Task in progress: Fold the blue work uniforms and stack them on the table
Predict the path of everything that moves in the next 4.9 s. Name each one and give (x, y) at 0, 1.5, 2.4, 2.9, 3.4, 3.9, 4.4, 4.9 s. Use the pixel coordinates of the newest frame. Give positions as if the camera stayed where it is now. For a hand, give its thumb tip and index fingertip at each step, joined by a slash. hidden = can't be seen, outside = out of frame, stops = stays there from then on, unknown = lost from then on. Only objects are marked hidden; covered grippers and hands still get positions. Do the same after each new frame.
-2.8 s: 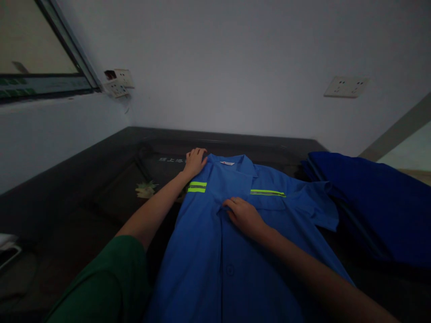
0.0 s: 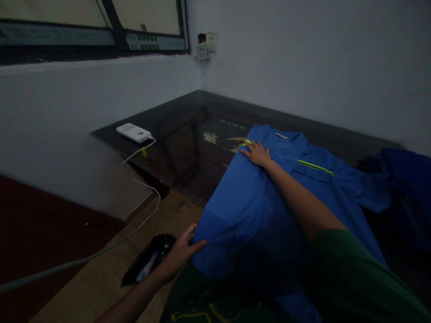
blue work shirt with neon stripes: (273, 202) (268, 184) (268, 185) (268, 185) (268, 185) (267, 186) (266, 187) (263, 189)
left hand: (208, 239)/(207, 229) (268, 160)/(272, 156) (270, 156)/(269, 158) (271, 157)/(269, 159) (270, 159)/(269, 160) (267, 160)/(269, 146) (267, 155)/(264, 146) (267, 138)/(262, 131)

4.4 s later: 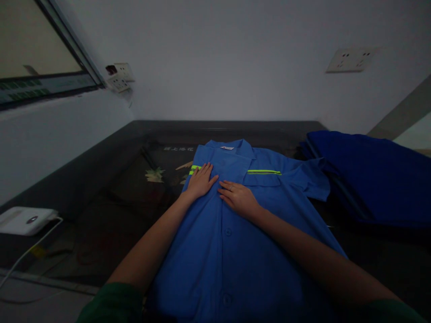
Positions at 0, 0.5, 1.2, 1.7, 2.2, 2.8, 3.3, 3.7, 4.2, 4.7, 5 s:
left hand: (217, 177)/(214, 166) (215, 156)/(209, 149) (213, 151)/(206, 145) (212, 151)/(206, 145) (215, 169)/(222, 169) (220, 186)/(221, 183) (219, 185)/(222, 184) (218, 184)/(222, 183) (219, 184)/(222, 181) (217, 190)/(220, 187) (219, 195)/(222, 184)
right hand: (221, 196)/(217, 191) (221, 199)/(217, 193) (223, 200)/(217, 193) (228, 236)/(214, 230) (234, 219)/(223, 209) (235, 189)/(234, 189) (230, 193)/(229, 189) (231, 187)/(226, 185) (227, 192)/(224, 191) (232, 198)/(223, 191) (231, 199)/(223, 191)

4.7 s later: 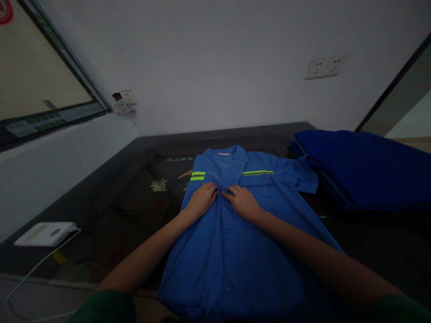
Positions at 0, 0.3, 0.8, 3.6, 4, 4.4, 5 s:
blue work shirt with neon stripes: (226, 215) (226, 216) (225, 216) (230, 227) (227, 233) (221, 223) (220, 228)
left hand: (216, 193)/(219, 190) (218, 198)/(220, 187) (218, 199)/(222, 188) (216, 150)/(216, 151) (214, 169)/(212, 159) (204, 168)/(195, 159) (203, 185)/(198, 182)
right hand: (229, 199)/(222, 193) (229, 199)/(221, 193) (229, 196)/(222, 193) outside outside outside unknown

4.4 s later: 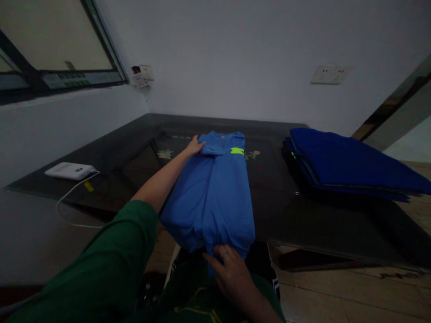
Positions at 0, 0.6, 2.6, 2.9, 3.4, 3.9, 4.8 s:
blue work shirt with neon stripes: (214, 184) (213, 187) (214, 181) (214, 182) (214, 182) (218, 175) (215, 180)
left hand: (206, 143)/(200, 134) (204, 152)/(201, 150) (223, 202)/(230, 191) (259, 217)/(259, 194) (253, 206)/(258, 196) (208, 158)/(217, 152) (203, 156)/(210, 156)

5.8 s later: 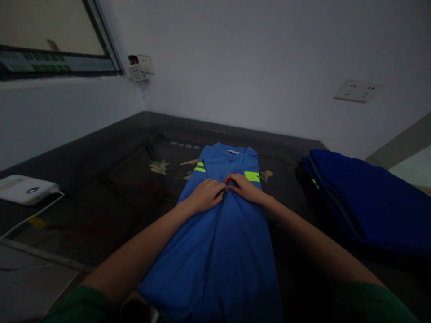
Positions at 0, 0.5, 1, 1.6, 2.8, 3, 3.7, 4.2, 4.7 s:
blue work shirt with neon stripes: (221, 215) (222, 222) (219, 226) (220, 227) (227, 239) (225, 231) stops
left hand: (223, 193)/(227, 193) (207, 314)/(201, 319) outside outside (212, 294)/(206, 298) (220, 280)/(211, 269) (221, 258)/(218, 267) (226, 256)/(223, 267) (231, 218)/(234, 207)
right hand: (228, 186)/(225, 184) (226, 187)/(229, 185) (227, 184)/(229, 183) (227, 183)/(229, 183) (283, 282)/(273, 275) outside outside outside outside

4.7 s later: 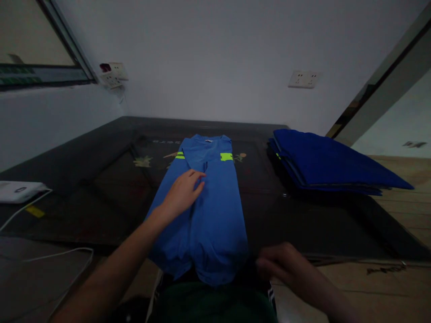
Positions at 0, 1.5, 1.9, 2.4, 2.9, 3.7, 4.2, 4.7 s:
blue work shirt with neon stripes: (200, 196) (203, 186) (203, 187) (204, 190) (203, 189) (205, 189) (201, 191) (197, 195)
left hand: (203, 183)/(206, 177) (214, 179)/(218, 165) (212, 178)/(218, 166) (211, 178)/(220, 167) (211, 179)/(219, 167) (208, 178)/(217, 167) (206, 172)/(209, 159) (175, 220)/(183, 220)
right hand: (253, 255)/(259, 275) (228, 136)/(229, 141) (226, 139)/(229, 144) (225, 140)/(228, 145) (225, 143)/(228, 146) (218, 148)/(222, 143) (205, 167)/(206, 158) (232, 216)/(227, 219)

